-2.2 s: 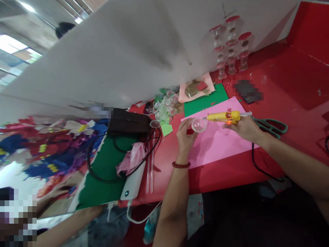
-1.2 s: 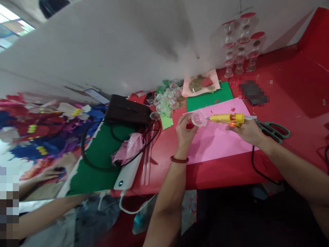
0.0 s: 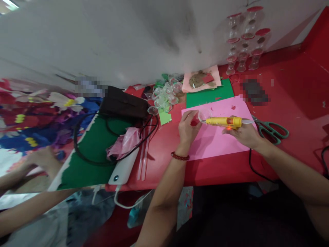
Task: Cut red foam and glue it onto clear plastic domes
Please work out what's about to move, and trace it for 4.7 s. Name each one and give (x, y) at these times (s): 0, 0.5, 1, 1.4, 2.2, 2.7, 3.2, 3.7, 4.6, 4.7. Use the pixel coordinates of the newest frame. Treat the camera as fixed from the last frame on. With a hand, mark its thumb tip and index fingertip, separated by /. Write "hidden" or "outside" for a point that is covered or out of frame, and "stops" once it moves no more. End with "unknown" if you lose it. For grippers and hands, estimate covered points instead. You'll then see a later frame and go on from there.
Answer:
yellow hot glue gun: (227, 122) (227, 122) (227, 122) (228, 121) (230, 117) (232, 115) (231, 117) (227, 122) stops
right hand: (220, 129)/(223, 127) (220, 130)/(224, 127) (221, 129)/(224, 127) (221, 129)/(224, 126) (223, 125)/(224, 122) (224, 122)/(225, 118) (223, 125)/(224, 121) (220, 129)/(224, 127) stops

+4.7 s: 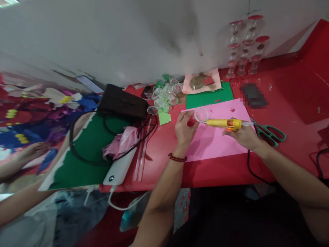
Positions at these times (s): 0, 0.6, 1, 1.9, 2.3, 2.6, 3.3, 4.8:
yellow hot glue gun: (227, 123) (295, 115) (298, 110) (299, 114) stops
clear plastic dome hourglass with red end: (199, 115) (207, 119) (216, 125) hidden hidden hidden hidden (220, 121)
red foam piece: (190, 123) (190, 123) (190, 123) (211, 130) (215, 127) (213, 126) (213, 130) (219, 106)
left hand: (197, 121)/(194, 112) (212, 126)/(206, 121) (219, 132)/(214, 125) (205, 121)/(204, 121) (208, 118)/(209, 116) (208, 120)/(209, 118) (191, 111)/(197, 113) (217, 120)/(215, 112)
right hand: (221, 131)/(224, 128) (283, 126)/(295, 127) (291, 117)/(301, 121) (217, 127)/(214, 115) (223, 117)/(221, 116) (209, 138)/(206, 120) (223, 129)/(207, 121) unknown

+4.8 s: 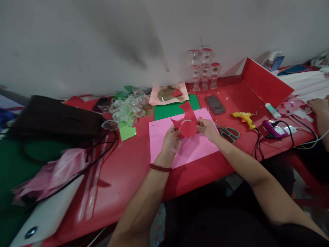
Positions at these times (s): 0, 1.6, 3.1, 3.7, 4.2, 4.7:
clear plastic dome hourglass with red end: (188, 128) (185, 130) (186, 130) (186, 132) (187, 130) (185, 136)
red foam piece: (187, 115) (183, 115) (183, 118) (183, 118) (185, 118) (186, 123)
left hand: (185, 128)/(183, 121) (182, 126)/(181, 124) (182, 127)/(177, 121) (179, 129)/(171, 122) (182, 129)/(176, 122) (181, 130)/(177, 125)

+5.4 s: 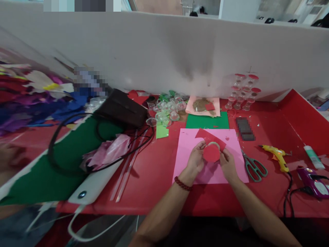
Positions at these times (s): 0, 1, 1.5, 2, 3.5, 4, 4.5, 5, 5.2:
red foam piece: (210, 140) (211, 142) (208, 143) (209, 144) (206, 156) (206, 156) (206, 156) (207, 157) (209, 159)
left hand: (211, 146)/(206, 143) (161, 112)/(158, 109) (153, 106)/(155, 105) (162, 107)/(158, 107) (183, 139)/(183, 140) (183, 138)/(183, 139) (181, 138)/(182, 138) (208, 156)/(205, 139) (215, 163)/(212, 142)

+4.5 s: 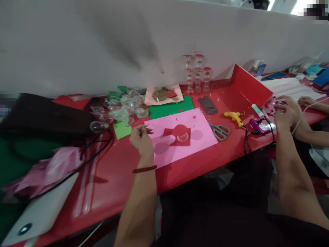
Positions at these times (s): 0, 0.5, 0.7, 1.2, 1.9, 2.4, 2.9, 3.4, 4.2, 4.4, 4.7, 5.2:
clear plastic dome hourglass with red end: (181, 133) (183, 133) (183, 132) (184, 123) (181, 131) (181, 133) (183, 130) (181, 131) (179, 123) (178, 123) (180, 122) (174, 121)
red foam piece: (176, 137) (177, 137) (180, 138) (180, 118) (178, 120) (177, 123) (179, 123) (178, 121) (177, 116) (178, 115) (179, 110) (181, 113)
left hand: (145, 128)/(146, 127) (177, 135)/(170, 121) (187, 139)/(179, 122) (184, 125)/(172, 113) (177, 124)/(177, 123) (177, 126)/(173, 121) (178, 129)/(176, 126) (178, 128)/(175, 124) (171, 125)/(169, 114) (170, 125)/(169, 115) (174, 126)/(169, 115) (164, 120)/(170, 117)
right hand: (276, 109)/(273, 106) (190, 136)/(183, 128) (189, 127)/(183, 124) (187, 119)/(188, 122) (182, 125)/(185, 125) (182, 127)/(187, 130) (183, 126)/(185, 128) (183, 126)/(185, 127) (185, 124)/(188, 128) (184, 122)/(188, 128) (186, 121)/(190, 126) (188, 119)/(190, 124)

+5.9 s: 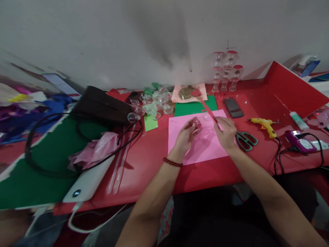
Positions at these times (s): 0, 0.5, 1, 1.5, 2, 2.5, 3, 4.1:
clear plastic dome hourglass with red end: (196, 126) (194, 132) (204, 132) stops
red foam piece: (210, 113) (201, 121) (206, 120) (203, 121) (199, 123) (201, 122) (203, 124) (206, 122)
left hand: (195, 123)/(194, 119) (190, 122)/(191, 123) (202, 129)/(205, 126) (197, 125)/(199, 123) (195, 123)/(193, 116) (199, 126)/(199, 118) (196, 129)/(202, 118) (203, 132)/(203, 126)
right hand: (216, 122)/(212, 121) (210, 126)/(204, 125) (208, 128)/(212, 123) (200, 132)/(202, 133) (200, 137)/(200, 133) (202, 133)/(204, 133) (204, 132)/(201, 134) (203, 130)/(202, 132)

